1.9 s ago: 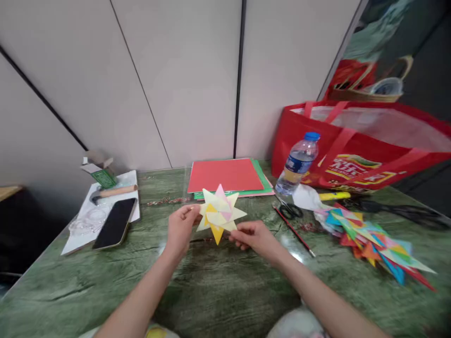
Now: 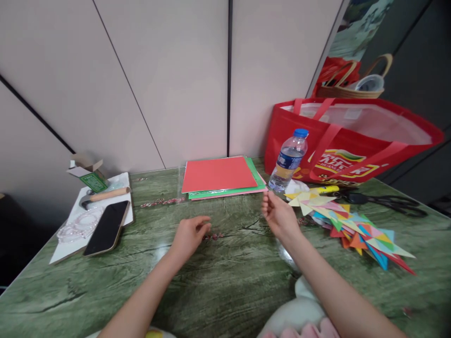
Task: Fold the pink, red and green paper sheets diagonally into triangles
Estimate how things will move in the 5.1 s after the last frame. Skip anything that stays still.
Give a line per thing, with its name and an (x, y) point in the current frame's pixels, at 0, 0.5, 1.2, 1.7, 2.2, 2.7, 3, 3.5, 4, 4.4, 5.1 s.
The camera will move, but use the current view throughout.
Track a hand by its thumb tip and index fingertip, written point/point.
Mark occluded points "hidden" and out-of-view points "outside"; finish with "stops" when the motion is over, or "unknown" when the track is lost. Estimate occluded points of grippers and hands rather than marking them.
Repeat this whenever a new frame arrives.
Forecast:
red paper sheet: (218, 174) (218, 174) (216, 167) (217, 162) (218, 158) (221, 161) (219, 155) (239, 167) (239, 171) (237, 169) (234, 169)
green paper sheet: (256, 175) (256, 175) (256, 175) (254, 173) (215, 181) (223, 184) (228, 187) (238, 192) (240, 195) (236, 194) (233, 194)
lilac paper sheet: hidden hidden hidden hidden hidden hidden (222, 181) (221, 174) stops
left hand: (210, 225)/(213, 222) (191, 207)/(189, 193) (188, 175)/(188, 178) (204, 181)/(199, 176) (209, 176)/(207, 174) (221, 184)/(221, 174) (218, 178)/(218, 170) (219, 176)/(216, 172) (221, 179)/(219, 174) (217, 172)/(216, 178) (216, 168)/(214, 179)
right hand: (267, 190)/(265, 195) (239, 207)/(235, 209) (222, 187)/(220, 179) (216, 188)/(214, 184) (224, 177)/(231, 181) (227, 188)/(225, 180) (226, 196)/(210, 168) (226, 173)/(213, 172) (227, 164)/(243, 178) (226, 171)/(222, 175) (226, 174)/(220, 176)

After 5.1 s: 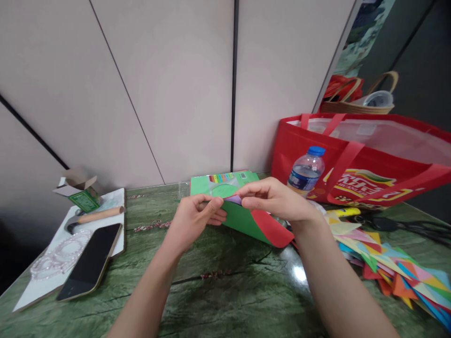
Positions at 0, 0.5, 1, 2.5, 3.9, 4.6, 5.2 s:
red paper sheet: (272, 228) (270, 233) (271, 232) hidden (219, 237) hidden hidden
green paper sheet: (242, 220) (243, 225) (242, 223) (219, 199) (230, 210) (221, 202) (225, 199)
lilac paper sheet: (235, 200) (232, 207) (232, 203) hidden hidden (234, 240) (232, 235)
left hand: (227, 196)/(223, 207) (231, 209)/(223, 207) (232, 216)/(225, 205) (174, 182)/(159, 167) (207, 231)/(216, 232) (208, 203)/(206, 194) (197, 224)/(194, 211)
right hand: (239, 204)/(231, 204) (237, 212)/(225, 205) (238, 207)/(229, 207) (249, 190)/(248, 190) (251, 223)/(245, 210) (231, 208)/(237, 213) (236, 202)/(233, 195)

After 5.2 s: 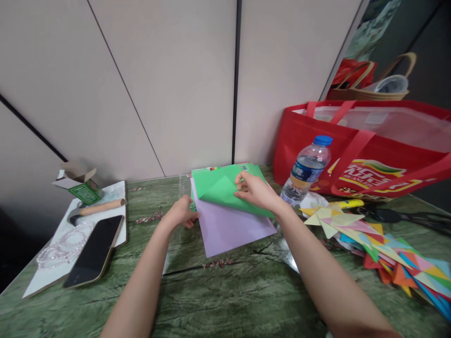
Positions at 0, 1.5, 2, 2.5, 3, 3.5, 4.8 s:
green paper sheet: (225, 192) (236, 197) (222, 188) (224, 185) (245, 168) (218, 196) (235, 181)
lilac paper sheet: (233, 226) (262, 225) (237, 217) (229, 225) (225, 217) (227, 245) (262, 223)
plastic pack of colored paper: (229, 170) (229, 170) (229, 170) (229, 170) (229, 170) (229, 170) (204, 192)
left hand: (198, 216)/(195, 203) (216, 198)/(214, 207) (216, 202)/(211, 212) (218, 213)/(210, 220) (204, 212)/(199, 212) (190, 216)/(187, 220) (194, 205)/(190, 198)
right hand: (237, 194)/(234, 187) (219, 201)/(224, 204) (218, 207)/(232, 207) (228, 188)/(230, 190) (276, 152)/(273, 148) (211, 231)/(205, 223) (266, 178)/(260, 170)

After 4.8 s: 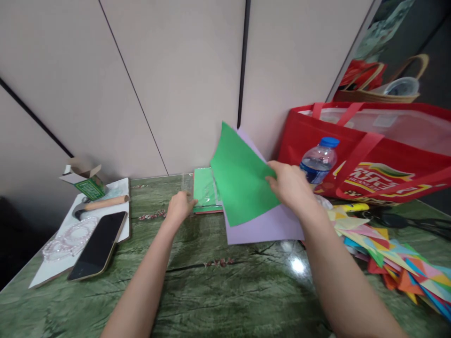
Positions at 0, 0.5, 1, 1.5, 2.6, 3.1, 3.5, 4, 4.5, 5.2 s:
green paper sheet: (242, 178) (190, 171) stops
lilac paper sheet: (264, 223) (270, 176) stops
plastic pack of colored paper: (206, 191) (226, 201) (224, 203) (221, 199) (221, 180) (221, 183) stops
left hand: (197, 203)/(193, 196) (203, 216)/(201, 198) (202, 202)/(199, 205) (193, 182)/(195, 186) (203, 205)/(188, 176) (199, 214)/(200, 196) (198, 201)/(200, 204) (197, 196)/(197, 199) (197, 195)/(198, 196) (200, 209)/(202, 198)
right hand: (269, 178)/(263, 171) (249, 190)/(234, 186) (243, 197)/(236, 192) (237, 203)/(235, 191) (240, 192)/(234, 185) (239, 209)/(231, 187) (238, 200)/(230, 188) (236, 195)/(230, 191) (237, 205)/(230, 189) (239, 204)/(230, 190)

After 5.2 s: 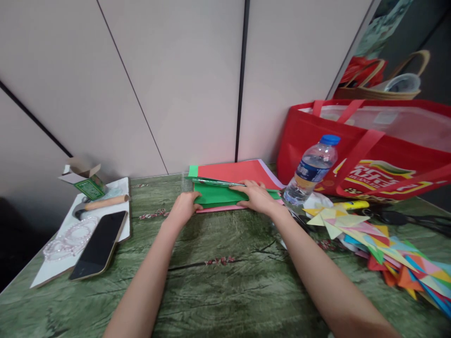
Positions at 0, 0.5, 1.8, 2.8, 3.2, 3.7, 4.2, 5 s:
left hand: (200, 207)/(202, 197) (200, 208)/(203, 199) (199, 206)/(202, 197) (192, 207)/(202, 200) (198, 193)/(200, 187) (195, 203)/(205, 183) (196, 196)/(207, 183) (221, 197)/(223, 193)
right hand: (239, 203)/(230, 188) (240, 202)/(230, 188) (239, 200)/(230, 188) (239, 201)/(230, 188) (239, 198)/(229, 188) (239, 196)/(229, 187) (239, 194)/(230, 187) (239, 192)/(229, 185)

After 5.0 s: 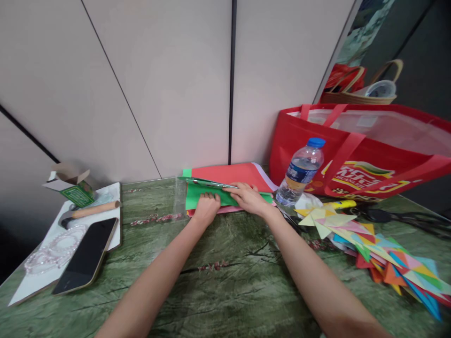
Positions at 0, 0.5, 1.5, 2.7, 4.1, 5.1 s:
bunch of green paper sheets: (222, 197) (221, 232) (236, 270) (233, 276) stops
bunch of red paper sheets: (211, 209) (211, 209) (211, 209) (215, 199) (211, 200) (211, 200)
left hand: (214, 201)/(217, 197) (208, 261)/(215, 246) (231, 311)/(232, 318) (202, 213)/(202, 203) (192, 205)/(193, 206) (192, 201)/(194, 207)

